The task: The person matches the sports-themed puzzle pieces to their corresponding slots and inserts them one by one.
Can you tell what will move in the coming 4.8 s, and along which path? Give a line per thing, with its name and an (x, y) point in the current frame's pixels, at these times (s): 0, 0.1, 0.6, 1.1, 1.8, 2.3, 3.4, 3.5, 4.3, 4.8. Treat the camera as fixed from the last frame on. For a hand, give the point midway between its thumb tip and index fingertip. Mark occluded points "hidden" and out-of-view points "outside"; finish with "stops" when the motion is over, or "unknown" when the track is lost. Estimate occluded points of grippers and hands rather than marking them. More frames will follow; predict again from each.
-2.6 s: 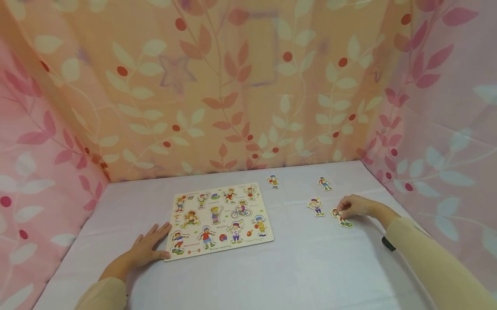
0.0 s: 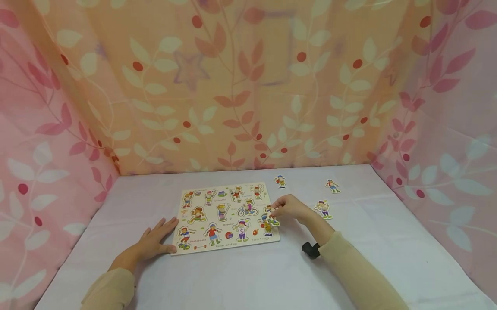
skateboarder puzzle piece: (271, 216) (266, 217) (249, 219) (232, 224) (208, 232) (193, 237) (185, 237) stops
right hand: (271, 214) (267, 215) (247, 217) (231, 222) (206, 228) (191, 233) (199, 223) (204, 220) (261, 199) (289, 190)

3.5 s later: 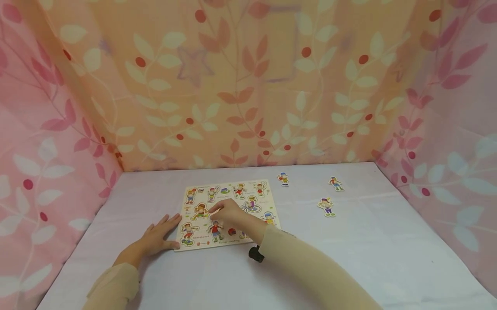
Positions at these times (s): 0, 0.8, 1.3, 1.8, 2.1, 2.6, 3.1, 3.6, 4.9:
right hand: (208, 217) (264, 197) (292, 188) (317, 182) (326, 181) (336, 180) (338, 181) (336, 184) (338, 187)

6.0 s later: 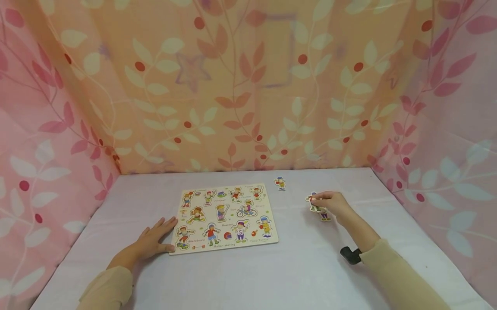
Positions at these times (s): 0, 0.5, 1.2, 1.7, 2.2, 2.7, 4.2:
roller skater puzzle piece: (314, 202) (296, 207) (275, 215) (260, 221) (247, 227) (234, 231) (213, 235)
right hand: (311, 202) (292, 207) (272, 215) (256, 221) (242, 228) (229, 232) (207, 235)

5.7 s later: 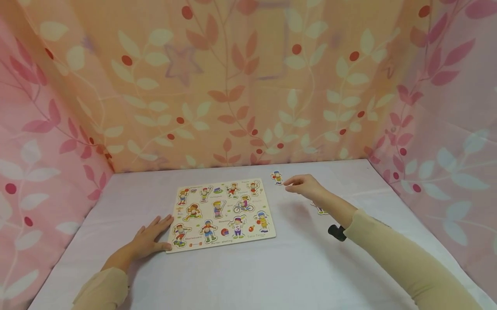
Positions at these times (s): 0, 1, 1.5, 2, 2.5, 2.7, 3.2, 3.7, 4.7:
purple-capped child puzzle piece: (320, 208) (320, 208) (321, 205) (321, 205) (313, 205) (309, 205) (294, 208) (276, 213) (246, 221)
right hand: (284, 187) (316, 198) (319, 205) (319, 207) (313, 206) (308, 206) (293, 209) (275, 214) (244, 222)

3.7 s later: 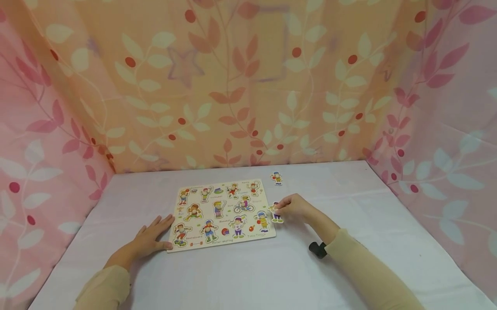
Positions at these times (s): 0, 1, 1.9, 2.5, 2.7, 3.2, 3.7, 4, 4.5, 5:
purple-capped child puzzle piece: (276, 213) (247, 221) (238, 227) stops
right hand: (275, 213) (245, 222) (235, 228) (244, 211) (254, 197) (280, 176) (278, 176) (277, 179) (277, 179) (282, 183)

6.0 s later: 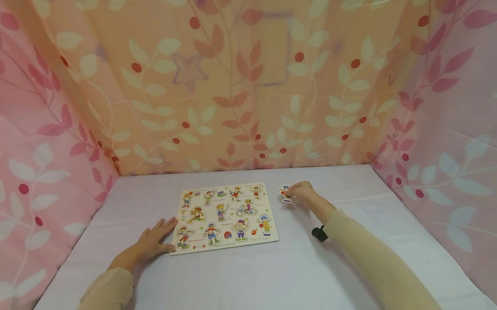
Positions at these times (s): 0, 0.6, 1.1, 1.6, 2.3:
table tennis player puzzle piece: (285, 195) (282, 203) (277, 209) (271, 218) hidden
right hand: (286, 195) (283, 203) (277, 210) (271, 217) unknown

